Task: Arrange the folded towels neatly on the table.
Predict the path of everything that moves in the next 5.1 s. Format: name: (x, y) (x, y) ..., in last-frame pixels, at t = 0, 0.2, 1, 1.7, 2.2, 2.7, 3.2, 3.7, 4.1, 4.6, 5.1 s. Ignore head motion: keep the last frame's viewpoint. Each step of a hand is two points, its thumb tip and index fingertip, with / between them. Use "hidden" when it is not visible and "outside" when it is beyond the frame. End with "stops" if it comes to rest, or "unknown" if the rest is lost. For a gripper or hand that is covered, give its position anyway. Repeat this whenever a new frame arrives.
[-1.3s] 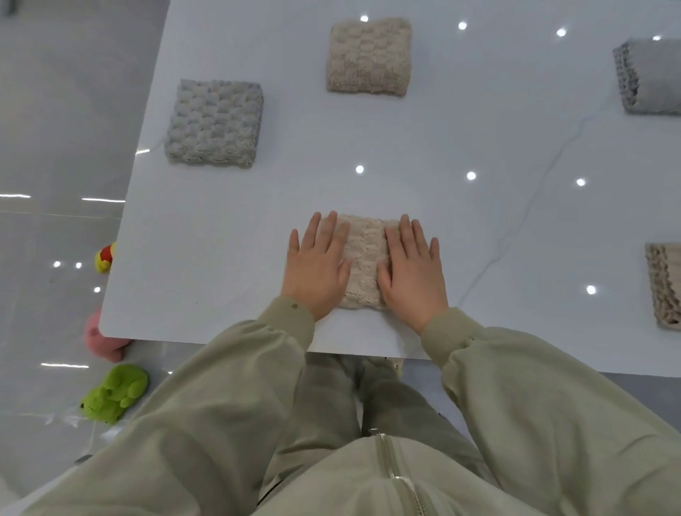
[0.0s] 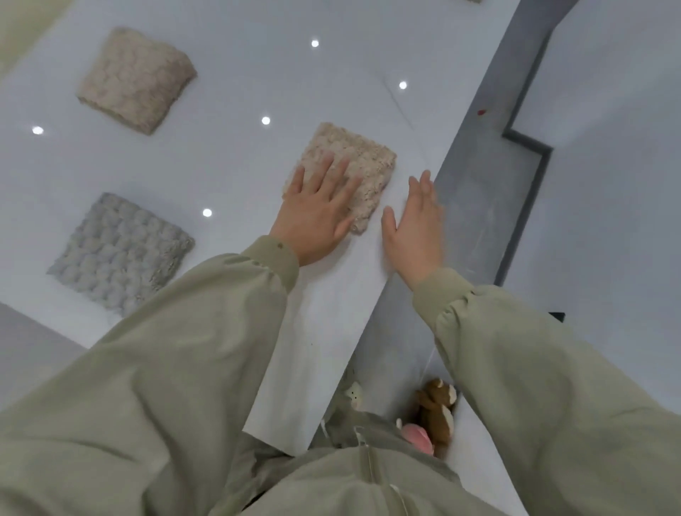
folded beige textured towel: (343, 177) (347, 181) (357, 183) (363, 177) (355, 162) stops
folded gray textured towel: (120, 252) (120, 252) (120, 252) (120, 252) (120, 252) (120, 252) (120, 261) (129, 258) (144, 270) (146, 277) (140, 279)
left hand: (352, 214)/(356, 172) (337, 203)/(340, 162) (327, 141)/(329, 115) (336, 134)/(334, 110) (332, 163)/(346, 122) (277, 266)/(294, 219) (122, 262)/(145, 217) (81, 231)/(99, 191) (97, 237)/(102, 197) (109, 243)/(116, 207) (111, 243)/(146, 207)
right hand: (389, 206)/(415, 177) (394, 212)/(419, 189) (382, 162)/(403, 149) (386, 157)/(413, 145) (372, 186)/(409, 168) (309, 286)/(349, 262) (197, 289)/(236, 262) (152, 259)/(192, 244) (182, 272)/(218, 257) (169, 270)/(202, 251) (175, 278)/(218, 263)

